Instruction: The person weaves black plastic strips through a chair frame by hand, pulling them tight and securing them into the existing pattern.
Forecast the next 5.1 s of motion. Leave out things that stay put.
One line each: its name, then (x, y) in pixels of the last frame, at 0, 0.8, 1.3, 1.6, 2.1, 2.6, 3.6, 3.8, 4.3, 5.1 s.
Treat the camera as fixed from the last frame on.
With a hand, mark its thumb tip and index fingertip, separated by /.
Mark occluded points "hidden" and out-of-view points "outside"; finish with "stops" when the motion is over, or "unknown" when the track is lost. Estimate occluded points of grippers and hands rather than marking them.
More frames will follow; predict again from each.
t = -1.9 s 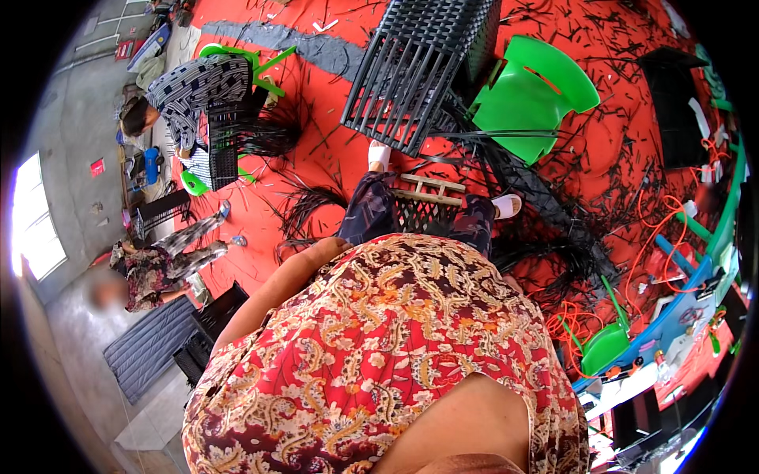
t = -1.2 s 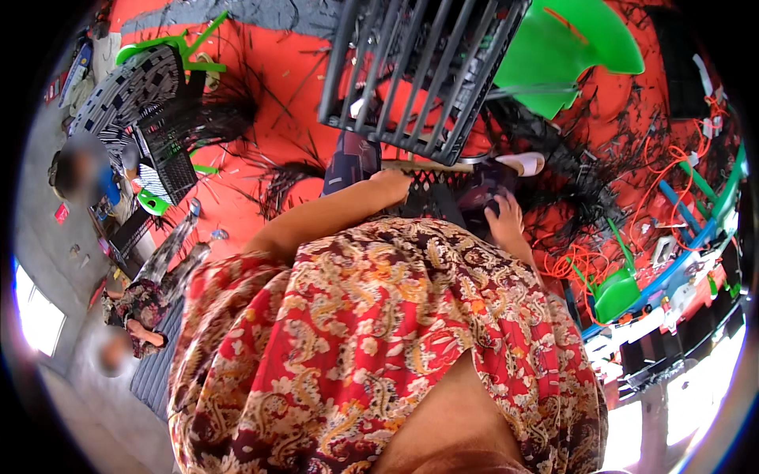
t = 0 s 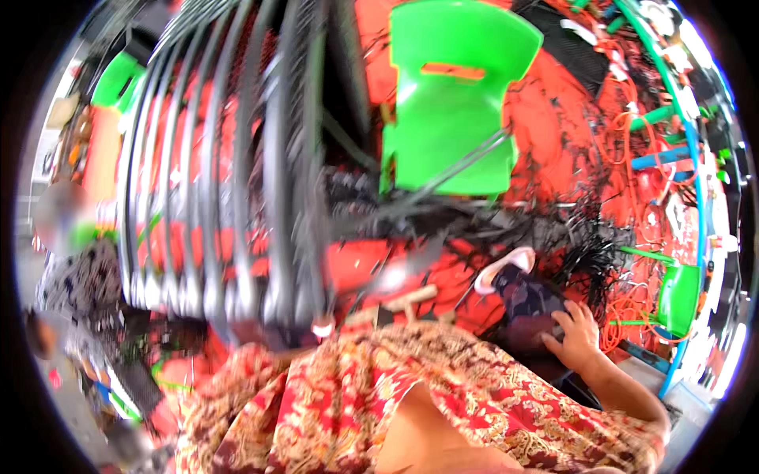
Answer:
bundle of black plastic strips: (225, 405) (225, 405) (225, 405) (256, 462) (263, 455) outside outside outside (288, 460) (306, 438)
long black plastic strip: hidden hidden hidden hidden hidden hidden hidden hidden (281, 358) (310, 329)
long black plastic strip: hidden hidden hidden hidden hidden hidden hidden hidden (268, 347) (331, 330)
left hand: (398, 329)/(392, 324) (329, 384)/(332, 384) (330, 389)/(327, 393) (334, 379)/(333, 379) (334, 368)/(332, 371) (315, 391)/(317, 395) (254, 410)/(257, 409) (269, 401)/(274, 400) (315, 375)/(317, 366) (355, 352)/(340, 342)
right hand: (549, 339)/(560, 314) (380, 331)/(378, 321) (330, 343)/(332, 335) (332, 342)/(334, 334) (334, 340)/(336, 332) (334, 338)/(335, 330) (486, 244)/(485, 245) (362, 336)/(366, 337) (279, 365)/(284, 367) (238, 289)/(248, 296)

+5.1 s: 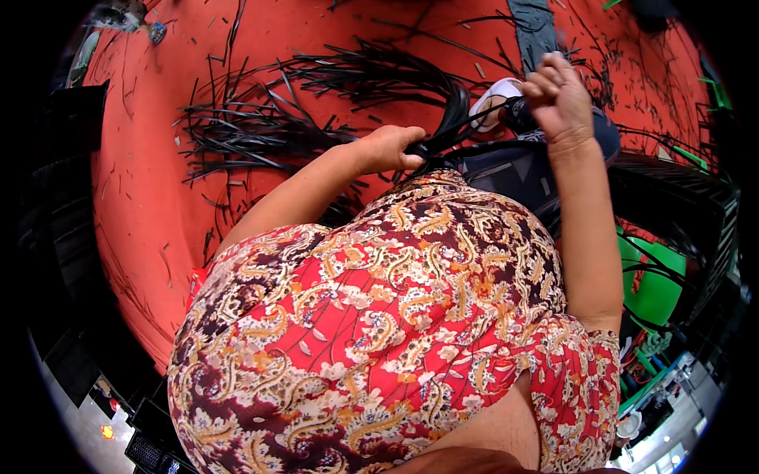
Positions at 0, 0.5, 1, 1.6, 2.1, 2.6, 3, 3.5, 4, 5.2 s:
black woven chair frame: (682, 213) (682, 213) (682, 213) (682, 213) (682, 213) (682, 213) (682, 213) (682, 213) (682, 213) (692, 227)
bundle of black plastic strips: (332, 113) (281, 103) (285, 94) (392, 64) stops
long black plastic strip: (486, 118) hidden hidden (546, 405) (554, 398) (567, 387) (558, 378) (614, 398) (573, 409) (661, 335)
long black plastic strip: (489, 145) hidden hidden (531, 420) (547, 406) (574, 379) (565, 372) (557, 413) (638, 349) (673, 342)
left hand: (416, 161)/(422, 140) (337, 132)/(337, 115) (318, 104)/(319, 88) (355, 21)/(352, 19) (585, 254)/(573, 261) (598, 379)/(593, 389) (587, 386)/(574, 398) (566, 398)/(563, 399) (645, 357)/(623, 362) (726, 327)/(724, 312)

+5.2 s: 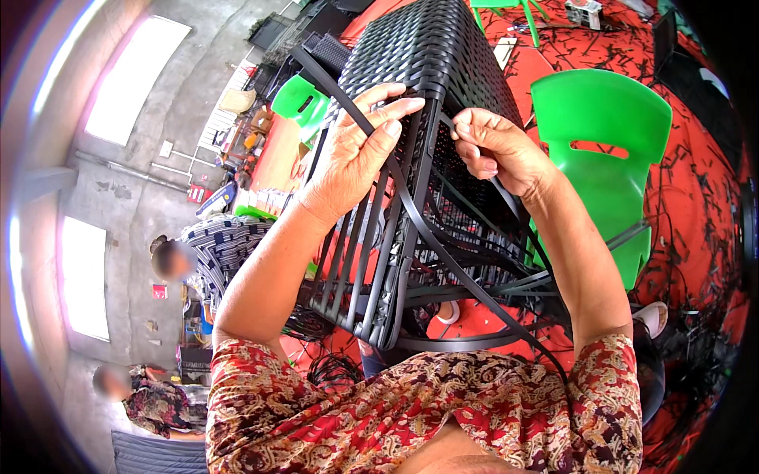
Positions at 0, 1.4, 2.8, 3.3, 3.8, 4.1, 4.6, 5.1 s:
black woven chair frame: (409, 166) (414, 157) (419, 163) (420, 151) (416, 151) (415, 152) (422, 161) (413, 176)
long black plastic strip: (504, 196) (456, 94) (453, 93) (476, 84) (513, 129) (578, 170) (599, 195) (583, 143)
long black plastic strip: (433, 243) (449, 228) (476, 210) (479, 223) (475, 223) (475, 216) (492, 216) (497, 211)
left hand: (397, 125)/(414, 107) (406, 125)/(422, 104) (423, 116)/(434, 96) (419, 110)/(432, 92) (415, 113)/(430, 93) (421, 112)/(435, 93) (434, 118)/(440, 97) (451, 103)/(444, 98)
right hand: (463, 123)/(460, 134) (469, 93)/(466, 89) (466, 91)/(464, 90) (495, 72)/(488, 83) (461, 100)/(463, 106) (559, 177)/(571, 185) (706, 342)/(704, 348) (699, 268)/(701, 260)

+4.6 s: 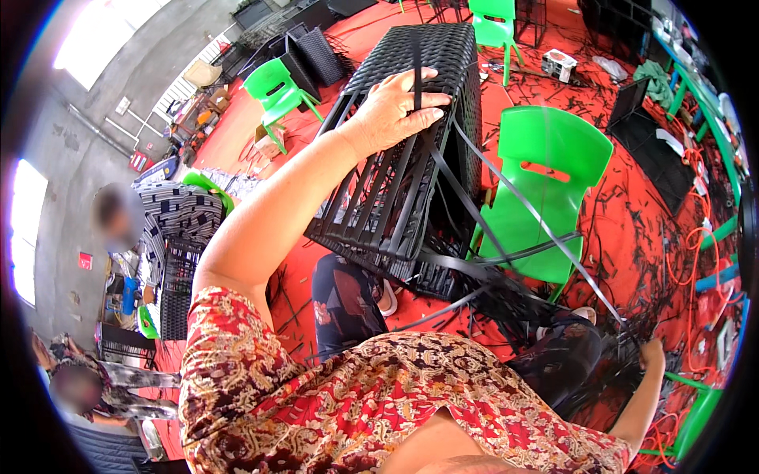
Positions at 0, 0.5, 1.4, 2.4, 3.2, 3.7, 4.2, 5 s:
black woven chair frame: (403, 154) (380, 170) (415, 169) (411, 152) (404, 153) (400, 154) stops
long black plastic strip: (540, 219) (534, 172) (534, 157) (460, 129) (454, 110) (452, 117) (453, 118) (450, 107)
long black plastic strip: (468, 207) (463, 209) (504, 195) (481, 191) (472, 194) (469, 196) (469, 197) (444, 220)
left hand: (437, 115)/(444, 99) (444, 109)/(437, 103) (465, 92)/(458, 96) (453, 89)/(451, 94) (449, 87)/(449, 92) (446, 87)/(447, 91) (446, 90)/(449, 93) (433, 101)/(427, 104)
right hand: (642, 348)/(640, 354) (633, 284)/(635, 278) (573, 204)/(576, 211) (461, 115)/(449, 121) (460, 108)/(451, 116) (455, 112)/(447, 118) (455, 108)/(448, 118) (450, 105)/(461, 120)

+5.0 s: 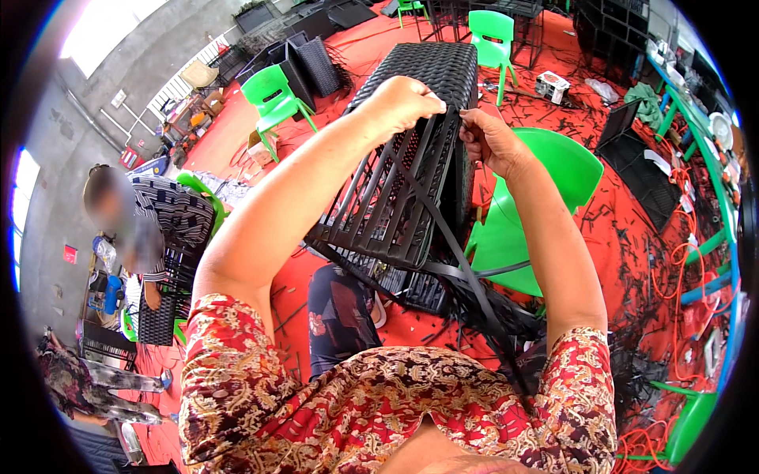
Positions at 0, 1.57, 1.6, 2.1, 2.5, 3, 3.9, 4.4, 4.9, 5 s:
black woven chair frame: (403, 166) (409, 166) (410, 167) (404, 165) (406, 163) (410, 164) (406, 164) (414, 165) (423, 154) (418, 154)
long black plastic strip: (460, 114) (441, 109) (442, 110) (452, 108) (492, 163) (528, 175) (538, 160) (498, 119) (561, 164) (567, 161)
long black plastic strip: (448, 235) (449, 235) (450, 236) (459, 222) (460, 220) (468, 227) (443, 228) (458, 235) (494, 231) (483, 235)
left hand: (444, 105)/(437, 109) (440, 101)/(431, 104) (439, 101)/(431, 104) (446, 103)/(436, 104) (448, 107)/(443, 102) (450, 108)/(446, 104) (371, 69)/(379, 78) (405, 106)/(411, 115) (417, 86)/(423, 94) (427, 81)/(431, 85)
right hand: (461, 112)/(471, 129) (454, 108)/(467, 122) (454, 108)/(466, 122) (459, 107)/(470, 120) (469, 111)/(475, 124) (489, 100)/(495, 109) (467, 95)/(476, 106) (476, 103)/(487, 114) (495, 85)/(499, 90) (496, 88)/(499, 89)

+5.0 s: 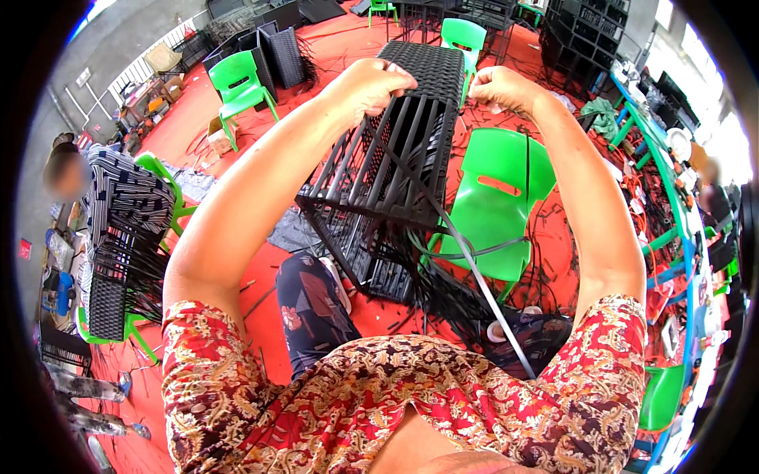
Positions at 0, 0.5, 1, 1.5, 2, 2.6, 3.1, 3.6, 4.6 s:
black woven chair frame: (394, 152) (380, 159) (370, 161) (368, 158) (370, 160) (370, 160) (370, 160) (370, 160) (379, 161)
long black plastic strip: (527, 166) (493, 149) (548, 188) (570, 236) (503, 256) (504, 216) (473, 162) (463, 88) (459, 109)
long black plastic strip: (453, 231) (449, 237) (436, 232) (443, 236) (443, 238) (428, 234) (438, 233) (426, 225) (440, 234)
left hand: (412, 82)/(413, 86) (434, 106)/(424, 99) (407, 99)/(400, 100) (407, 99)/(402, 99) (422, 88)/(412, 90) (414, 38)/(412, 54) (470, 87)/(469, 89) (352, 22)/(373, 27) (415, 112)/(409, 108)
right hand: (471, 95)/(473, 97) (463, 105)/(458, 90) (651, 309)/(652, 305) (660, 378)/(662, 371) (681, 178)/(678, 160) (534, 149)/(516, 119) (488, 58)/(461, 53) (497, 108)/(483, 103) (477, 109)/(490, 124)

